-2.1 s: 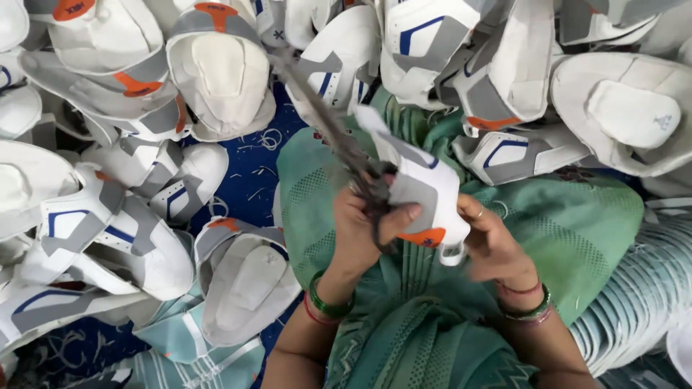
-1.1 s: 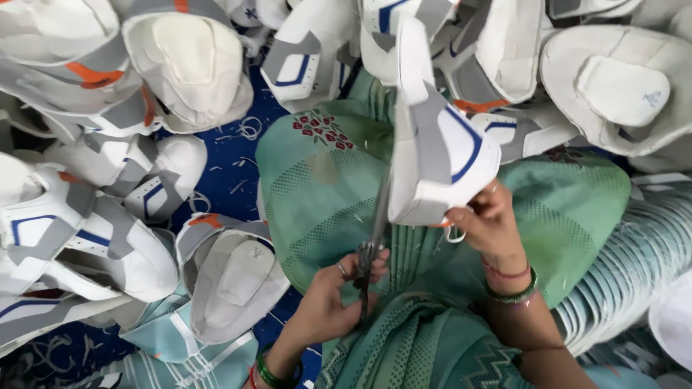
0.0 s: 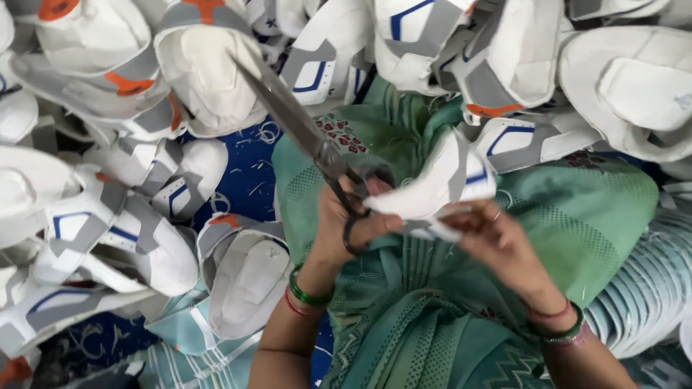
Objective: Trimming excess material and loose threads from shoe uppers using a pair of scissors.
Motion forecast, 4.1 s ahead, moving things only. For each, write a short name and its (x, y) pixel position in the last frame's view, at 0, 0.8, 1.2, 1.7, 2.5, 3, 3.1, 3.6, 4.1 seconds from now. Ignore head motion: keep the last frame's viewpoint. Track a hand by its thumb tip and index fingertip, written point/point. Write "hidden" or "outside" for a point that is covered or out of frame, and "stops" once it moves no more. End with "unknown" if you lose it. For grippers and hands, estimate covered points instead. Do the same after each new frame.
large metal scissors: (324, 157) (415, 230) (427, 240) (405, 211) (362, 185) (148, 169) (342, 139) (457, 75) (464, 49)
white and grey shoe upper: (438, 192) (559, 122) (537, 130) (553, 127) (404, 207) hidden hidden hidden hidden
white and grey shoe upper: (510, 59) (510, 59) (510, 59) (510, 59) (510, 59) (510, 59) (519, 37) (520, 99) (525, 113)
left hand: (397, 222)/(377, 196) (412, 290)/(425, 256) (423, 299)/(434, 278) (397, 255)/(393, 225) (377, 223)/(364, 212) (257, 141)/(235, 130) (364, 161)/(353, 143) (429, 123)/(426, 111) (420, 85)/(416, 73)
right hand: (464, 240)/(454, 211) (565, 161)/(617, 128) (540, 168)/(590, 137) (537, 171)/(597, 152) (476, 210)/(470, 187) (479, 105)/(515, 70) (462, 114)/(479, 95) (503, 166)/(518, 164) (507, 183)/(514, 172)

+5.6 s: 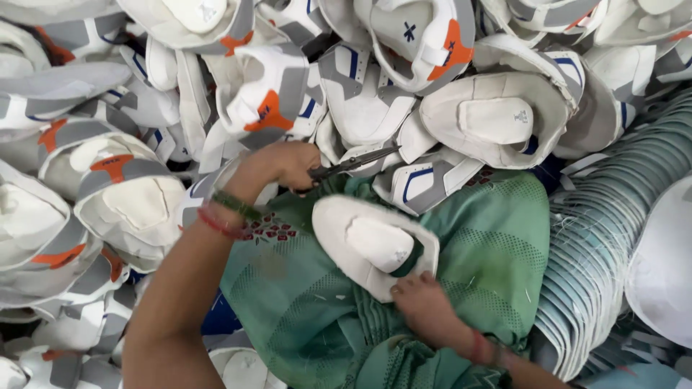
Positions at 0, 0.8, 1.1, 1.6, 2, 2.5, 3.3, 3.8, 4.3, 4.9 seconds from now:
large metal scissors: (348, 165) (469, 206) (422, 203) (437, 220) (451, 231) (428, 239) hidden hidden (416, 223) (424, 243)
white and grey shoe upper: (373, 246) (562, 275) (492, 236) (511, 231) (514, 206) (526, 218) (558, 248) (584, 229) (564, 248) (547, 230)
left hand: (306, 190)/(299, 190) (483, 266)/(479, 250) (449, 237)/(439, 231) (458, 261)/(447, 254) (453, 259)/(446, 249) (382, 234)/(399, 213) outside/(669, 368) unknown
right hand: (407, 301)/(400, 290) (683, 244)/(654, 234) (539, 258)/(561, 236) (562, 276)/(574, 264) (506, 273)/(505, 257) (535, 254)/(538, 253) (517, 343)/(515, 317) (537, 280)/(550, 274) (565, 276)/(568, 255) (559, 273)/(555, 255)

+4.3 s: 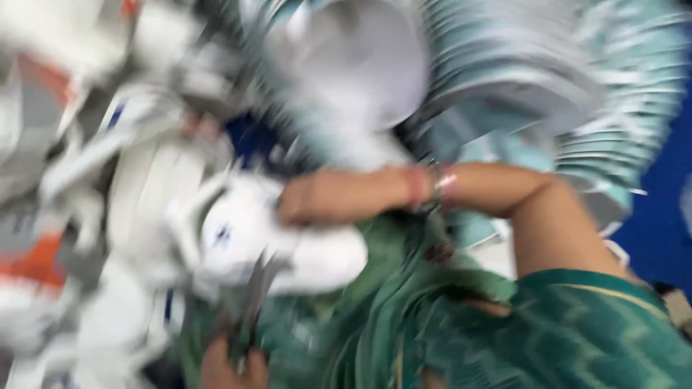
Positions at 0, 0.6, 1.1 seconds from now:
large metal scissors: (253, 297) (261, 316) (233, 335)
white and grey shoe upper: (270, 238) (252, 241) (236, 248)
left hand: (253, 364)/(233, 347) (243, 369)/(221, 346) outside/(200, 373)
right hand: (306, 232)/(286, 226) (306, 230)/(284, 234) (295, 258)/(281, 252)

